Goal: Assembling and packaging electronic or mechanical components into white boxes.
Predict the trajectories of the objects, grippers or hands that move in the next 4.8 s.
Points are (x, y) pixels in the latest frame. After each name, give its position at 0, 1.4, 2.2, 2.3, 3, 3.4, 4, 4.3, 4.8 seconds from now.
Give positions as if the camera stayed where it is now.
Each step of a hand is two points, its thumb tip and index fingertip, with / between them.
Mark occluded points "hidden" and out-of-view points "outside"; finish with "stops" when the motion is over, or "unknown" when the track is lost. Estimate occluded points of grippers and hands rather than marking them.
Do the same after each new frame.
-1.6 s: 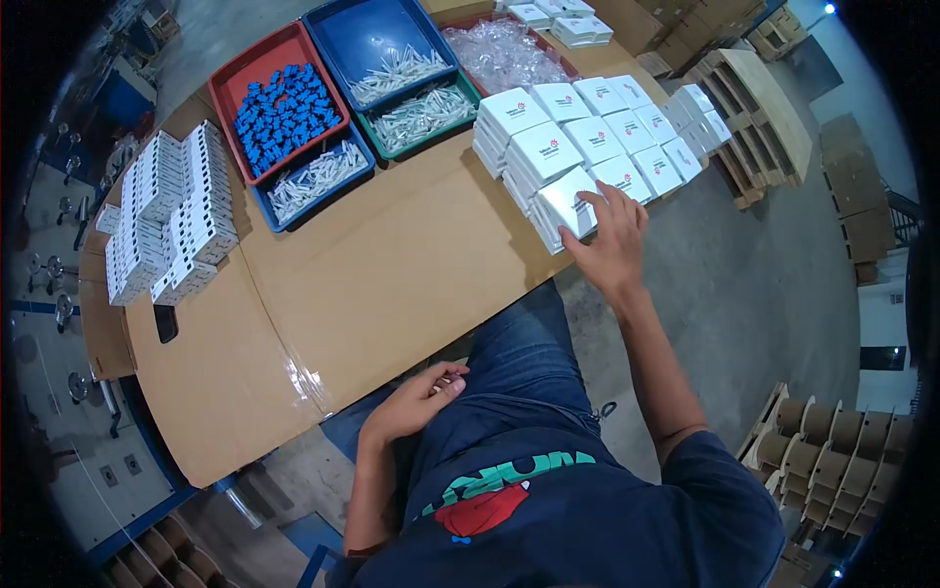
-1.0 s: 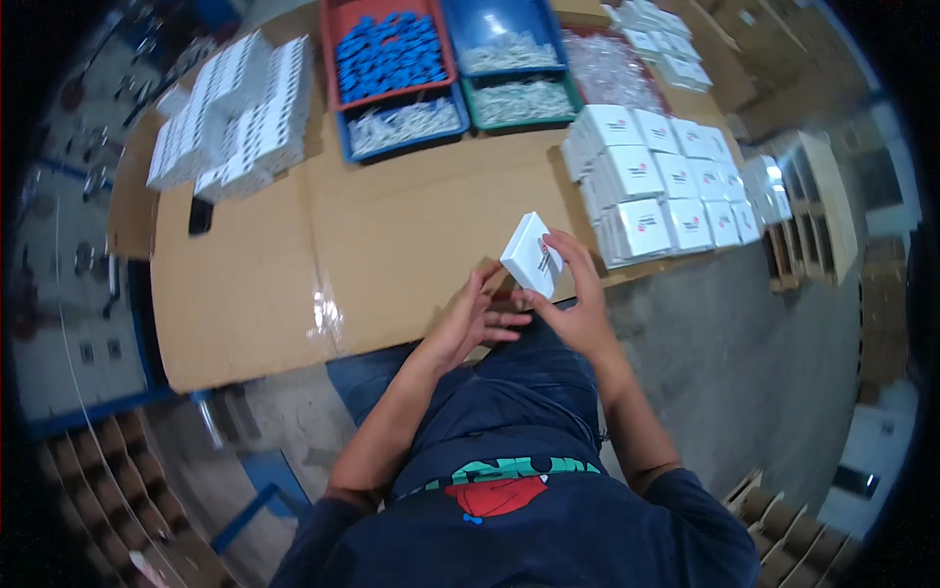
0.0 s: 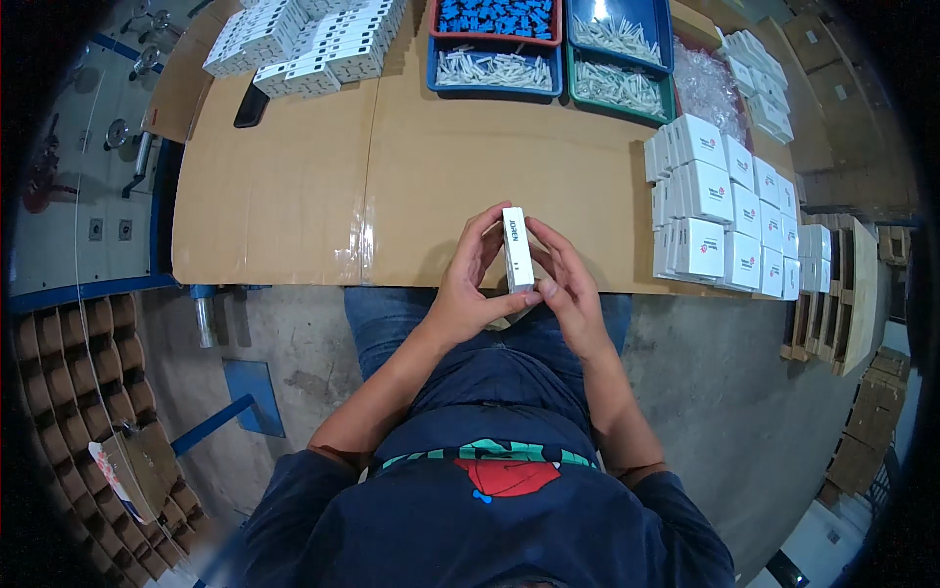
white plastic box base: (515, 250) (504, 256) (508, 277) (508, 276) (493, 279) (506, 263) (496, 262) (491, 255) (480, 285)
white square lid with logo: (526, 248) (514, 254) (520, 277) (519, 276) (512, 279) (514, 280) (507, 274) (503, 266) (479, 294)
left hand: (536, 300)/(503, 203) (538, 319)/(490, 208) (500, 267)/(532, 261) (498, 266)/(531, 261) (483, 274)/(510, 251) (499, 291)/(503, 256) (505, 302)/(509, 272) (507, 290)/(504, 265) (487, 301)/(483, 269)
right hand: (533, 288)/(536, 224) (508, 318)/(511, 249) (493, 335)/(498, 242) (494, 332)/(498, 242) (501, 320)/(527, 215) (506, 307)/(516, 251) (497, 316)/(497, 280) (502, 311)/(504, 275) (501, 310)/(498, 271)

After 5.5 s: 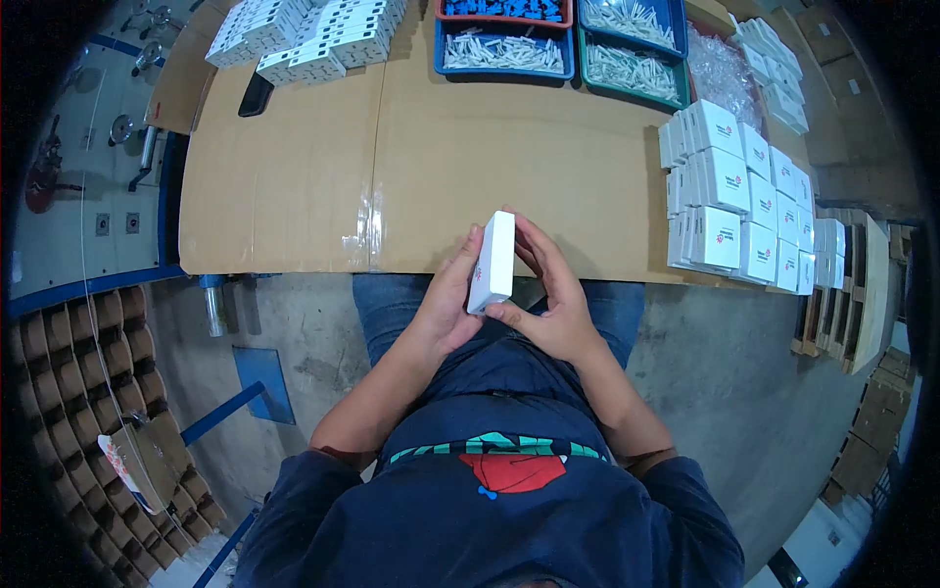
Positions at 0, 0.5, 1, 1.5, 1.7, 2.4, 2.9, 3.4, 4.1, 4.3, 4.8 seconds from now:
white plastic box base: (496, 262) (501, 250) (512, 254) (511, 247) (496, 248) (506, 252) (513, 256) (497, 246) (513, 252) stops
white square lid with logo: (482, 266) (490, 247) (513, 239) (521, 249) (508, 246) (517, 253) (526, 256) (508, 247) (524, 252) stops
left hand: (465, 224)/(500, 236) (463, 229)/(498, 227) (460, 225)/(505, 215) (466, 221)/(520, 225) (469, 216)/(513, 223) (497, 232)/(530, 229) (502, 238)/(534, 238) (479, 236)/(483, 197) (511, 250)/(520, 225) (514, 251)/(524, 226) (516, 256)/(528, 228)
right hand: (487, 313)/(514, 217) (488, 288)/(518, 217) (503, 279)/(540, 236) (502, 279)/(518, 237) (496, 290)/(512, 234) (499, 301)/(503, 219) (517, 299)/(510, 222) (491, 289)/(501, 207) (509, 295)/(505, 228) (515, 292)/(511, 230) (531, 288)/(513, 227)

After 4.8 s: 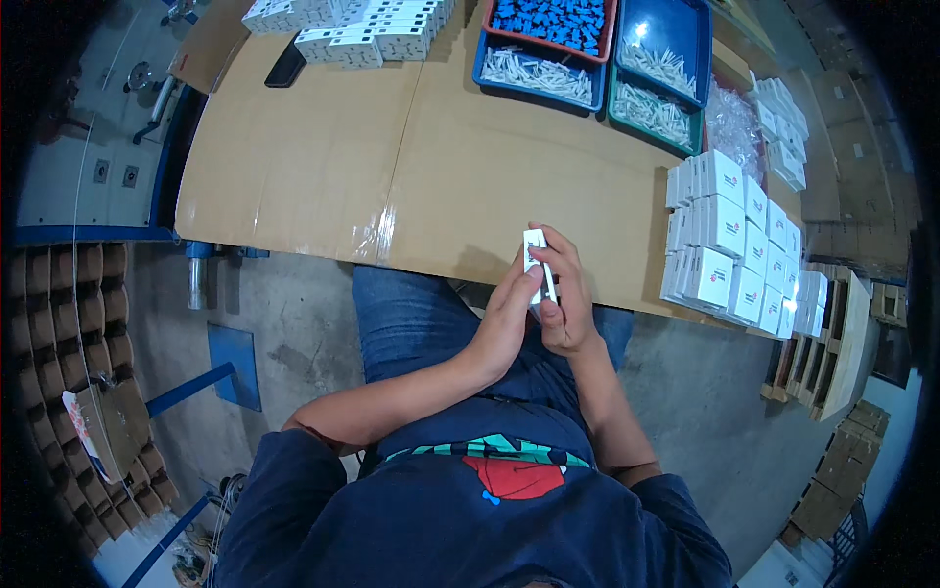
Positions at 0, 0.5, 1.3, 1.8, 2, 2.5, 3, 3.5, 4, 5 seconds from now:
white plastic box base: (535, 268) (523, 260) (534, 268) (527, 271) (522, 273) (519, 278) (486, 265) (510, 259) stops
white square lid with logo: (548, 269) (534, 259) (545, 267) (539, 270) (534, 271) (533, 276) (504, 255) (525, 253) stops
left hand: (535, 270)/(544, 246) (537, 293)/(509, 220) (542, 314)/(525, 217) (542, 308)/(530, 225) (535, 307)/(528, 227) (535, 298)/(528, 228) (474, 223)/(504, 206) (497, 239)/(513, 223) (512, 238)/(535, 243) (492, 229)/(531, 241)
right hand: (551, 302)/(537, 243) (563, 291)/(555, 220) (545, 318)/(537, 231) (515, 328)/(532, 234) (515, 321)/(527, 238) (530, 296)/(527, 238) (499, 317)/(515, 241) (512, 295)/(528, 238) (506, 293)/(517, 232) (507, 307)/(527, 229)

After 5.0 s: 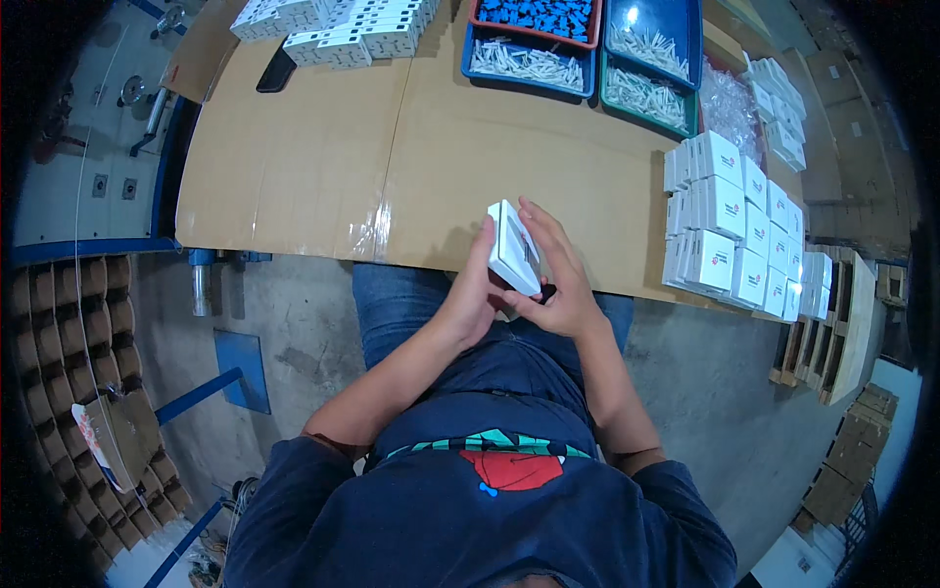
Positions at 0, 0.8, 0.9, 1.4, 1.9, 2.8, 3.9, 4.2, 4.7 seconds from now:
white plastic box base: (507, 250) (502, 252) (510, 242) (503, 245) (507, 242) (501, 272) (495, 268) (498, 260) (506, 252)
white square lid with logo: (521, 244) (517, 250) (526, 245) (515, 239) (520, 242) (503, 255) (497, 255) (499, 248) (506, 240)
left hand: (486, 219)/(527, 230) (479, 216)/(531, 233) (481, 217)/(525, 229) (481, 216)/(510, 225) (508, 228)/(508, 221) (457, 214)/(520, 231) (488, 235)/(523, 246) (465, 225)/(503, 227) (510, 265)/(500, 237)
right hand: (504, 296)/(520, 217) (499, 294)/(526, 234) (504, 282)/(531, 230) (504, 288)/(510, 226) (509, 280)/(516, 225) (506, 285)/(503, 235) (516, 279)/(516, 242) (512, 274)/(519, 243) (514, 269)/(522, 235)

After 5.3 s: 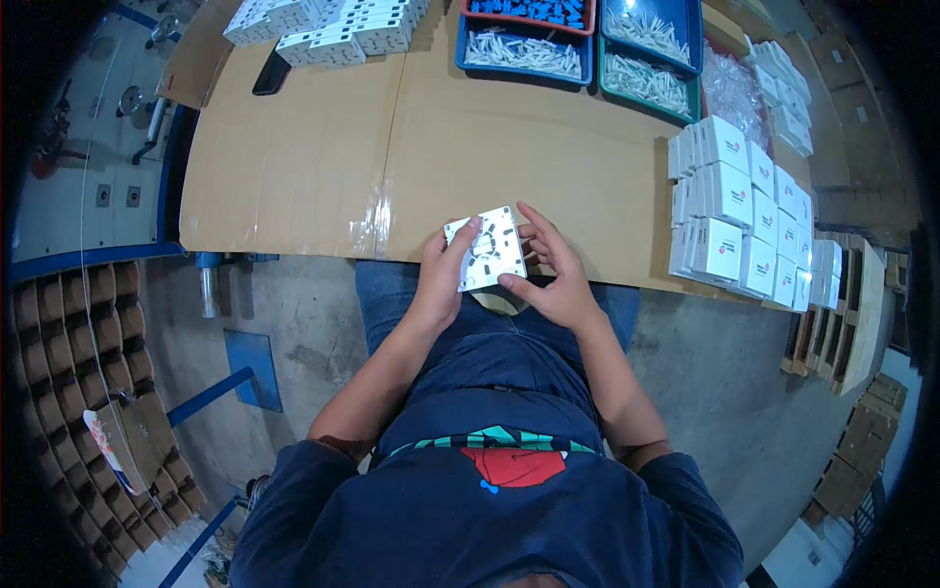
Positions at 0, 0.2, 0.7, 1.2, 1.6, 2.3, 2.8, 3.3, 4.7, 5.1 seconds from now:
white plastic box base: (486, 248) (490, 241) (496, 241) (514, 241) (505, 239) (514, 244) (518, 239) (482, 263) (511, 248) (512, 251)
white square lid with logo: (507, 236) (507, 236) (508, 238) (523, 236) (515, 235) (524, 241) (529, 237) (494, 260) (521, 245) (522, 246)
left hand: (473, 219)/(483, 223) (469, 215)/(479, 215) (476, 217)/(505, 226) (500, 237)/(508, 221) (494, 226)/(497, 217) (503, 227)/(514, 242) (489, 220)/(528, 227) (481, 229)/(502, 231) (511, 243)/(529, 240) (515, 245)/(527, 239)
right hand: (499, 283)/(522, 204) (499, 283)/(525, 202) (501, 277)/(511, 229) (524, 248)/(521, 216) (515, 267)/(520, 215) (508, 270)/(524, 201) (518, 264)/(516, 206) (485, 288)/(477, 229) (528, 266)/(505, 224) (535, 263)/(507, 224)

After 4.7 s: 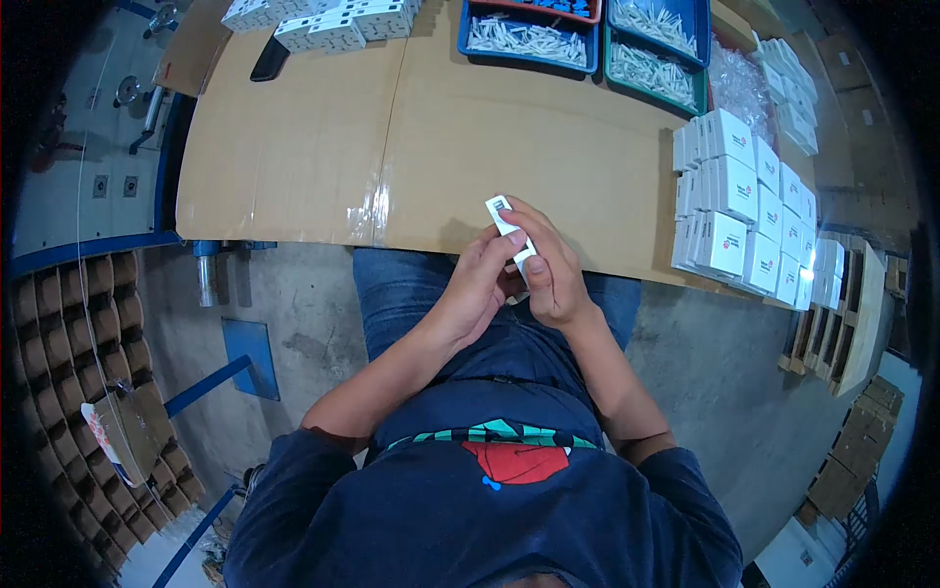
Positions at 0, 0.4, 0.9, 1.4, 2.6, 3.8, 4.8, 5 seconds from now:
white plastic box base: (513, 237) (514, 240) (519, 255) (496, 234) (500, 162) stops
white square lid with logo: (523, 234) (524, 235) (538, 232) (581, 208) (578, 178) (593, 179) stops
clear plastic insert: hidden hidden hidden hidden hidden hidden (771, 112) (666, 142)
left hand: (513, 231)/(530, 229) (516, 233)/(529, 227) (522, 246)/(533, 232) (473, 210)/(515, 217) (515, 191)/(476, 137) (448, 191)/(431, 164) (479, 165)/(475, 146) (607, 152)/(606, 142)
right hand: (530, 255)/(507, 212) (537, 252)/(509, 212) (569, 240)/(529, 203) (629, 191)/(586, 176) (569, 207)/(575, 192) (771, 114)/(768, 111) (775, 119)/(775, 120) (683, 161)/(686, 159)

